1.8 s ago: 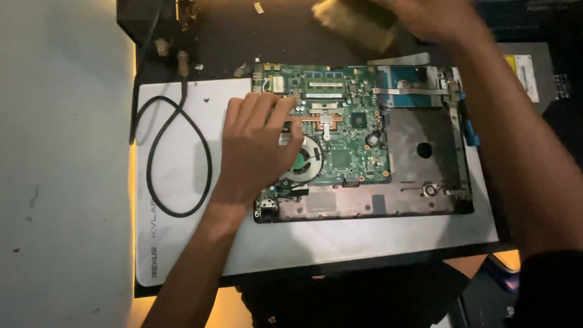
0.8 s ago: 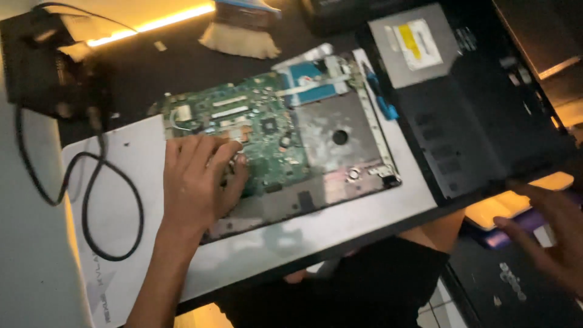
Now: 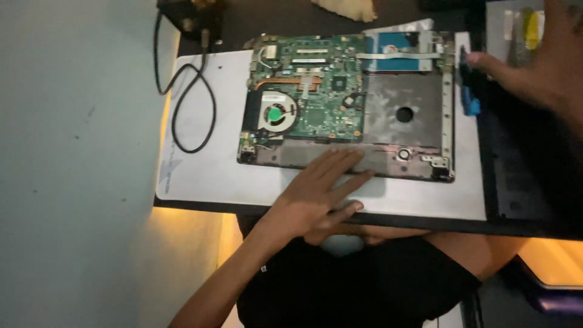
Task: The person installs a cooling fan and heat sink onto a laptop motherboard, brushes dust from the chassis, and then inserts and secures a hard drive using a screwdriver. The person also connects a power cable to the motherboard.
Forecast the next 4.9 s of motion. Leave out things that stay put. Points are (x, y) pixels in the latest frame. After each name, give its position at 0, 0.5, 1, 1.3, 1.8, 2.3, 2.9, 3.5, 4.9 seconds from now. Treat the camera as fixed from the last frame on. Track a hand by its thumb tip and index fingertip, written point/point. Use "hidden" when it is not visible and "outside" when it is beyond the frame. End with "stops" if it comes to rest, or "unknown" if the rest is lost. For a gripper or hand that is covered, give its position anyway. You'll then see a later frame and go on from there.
silver optical drive: (519, 32) (490, 52) (457, 75) (420, 97) (417, 79) (367, 40) (383, 46) (379, 46) (334, 10)
left hand: (360, 205)/(372, 172) (336, 201)/(341, 180) (339, 140)/(340, 90) (348, 143)/(359, 83) (382, 117)/(397, 40) (358, 68)/(359, 49) (361, 66)/(367, 59) (365, 73)/(367, 59) (329, 41)/(318, 49)

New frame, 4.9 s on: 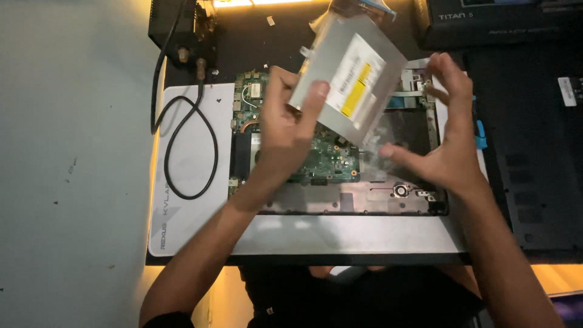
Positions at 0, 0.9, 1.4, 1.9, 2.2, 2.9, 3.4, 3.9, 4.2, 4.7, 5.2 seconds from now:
silver optical drive: (350, 77) (411, 145) (417, 154) (412, 175) (409, 180) (402, 147) (399, 146) (397, 147) (398, 145) (405, 146) (404, 145)
left hand: (325, 90)/(312, 95) (336, 131)/(332, 121) (360, 151)/(361, 126) (372, 168)/(383, 159) (377, 165)/(384, 163) (337, 147)/(345, 134) (337, 146)/(344, 134) (337, 144)/(343, 132) (338, 145)/(344, 130) (342, 152)/(345, 115) (347, 150)/(346, 114)
right hand: (384, 150)/(441, 59) (433, 194)/(403, 124) (438, 216)/(409, 134) (470, 235)/(486, 127) (429, 242)/(400, 139) (422, 199)/(393, 129) (422, 199)/(391, 130) (421, 199)/(389, 129) (428, 179)/(417, 106) (410, 143)/(444, 118) (410, 140)/(442, 115)

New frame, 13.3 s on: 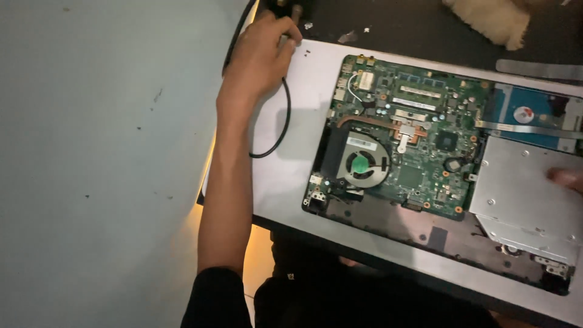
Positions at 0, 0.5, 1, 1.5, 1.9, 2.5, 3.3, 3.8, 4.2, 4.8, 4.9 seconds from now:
left hand: (289, 40)/(298, 45) (289, 47)/(298, 48) (314, 49)/(312, 48) (480, 176)/(476, 175) (466, 170)/(473, 170) (470, 162)/(464, 173) (475, 169)/(481, 179) (478, 174)/(481, 170) stops

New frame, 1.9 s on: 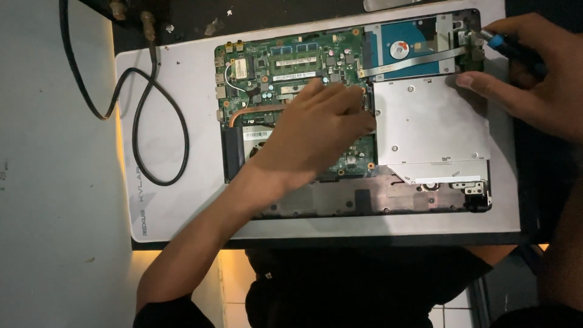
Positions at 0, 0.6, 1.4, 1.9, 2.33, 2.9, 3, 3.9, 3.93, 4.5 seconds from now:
blue and black screwdriver: (512, 50) (513, 51) (518, 50) (518, 51) (521, 50) (515, 56) (507, 59) (449, 113) (448, 113) (437, 116)
left hand: (362, 126)/(366, 125) (360, 118)/(356, 132) (363, 125)/(375, 132) (368, 128)/(372, 123) (367, 128)/(374, 122) (368, 130)/(371, 122) (369, 131)/(372, 122) (368, 132)/(373, 125) stops
right hand: (468, 85)/(484, 30) (467, 85)/(483, 32) (468, 84)/(487, 31) (494, 68)/(508, 27) (488, 66)/(510, 26) (491, 64)/(485, 63) (491, 67)/(490, 39) (421, 128)/(419, 109) (421, 128)/(419, 109) (410, 138)/(403, 118)

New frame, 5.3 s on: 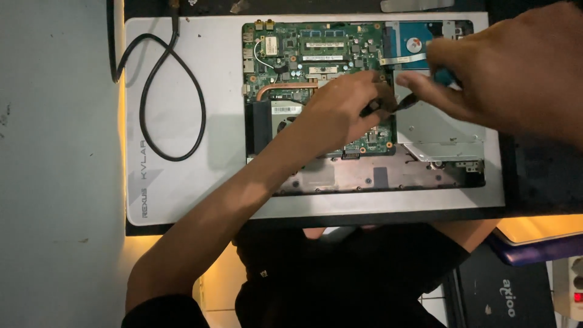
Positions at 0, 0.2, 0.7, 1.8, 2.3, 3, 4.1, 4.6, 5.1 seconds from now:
blue and black screwdriver: (426, 88) (428, 84) (428, 90) (427, 96) (440, 82) (436, 81) (441, 80) (437, 86) (423, 79)
left hand: (386, 113)/(391, 108) (382, 108)/(393, 98) (410, 110)/(407, 97) (420, 110)/(424, 89) (417, 106)/(421, 93) (419, 110)/(418, 88) (418, 108)/(425, 93) (408, 103)/(423, 96) (380, 111)/(381, 109)
right hand: (414, 91)/(439, 69) (413, 94)/(424, 53) (415, 89)/(451, 63) (420, 88)/(455, 65) (420, 99)/(452, 66) (417, 100)/(455, 75) (425, 95)/(434, 59) (419, 96)/(416, 62) (423, 89)/(438, 54)

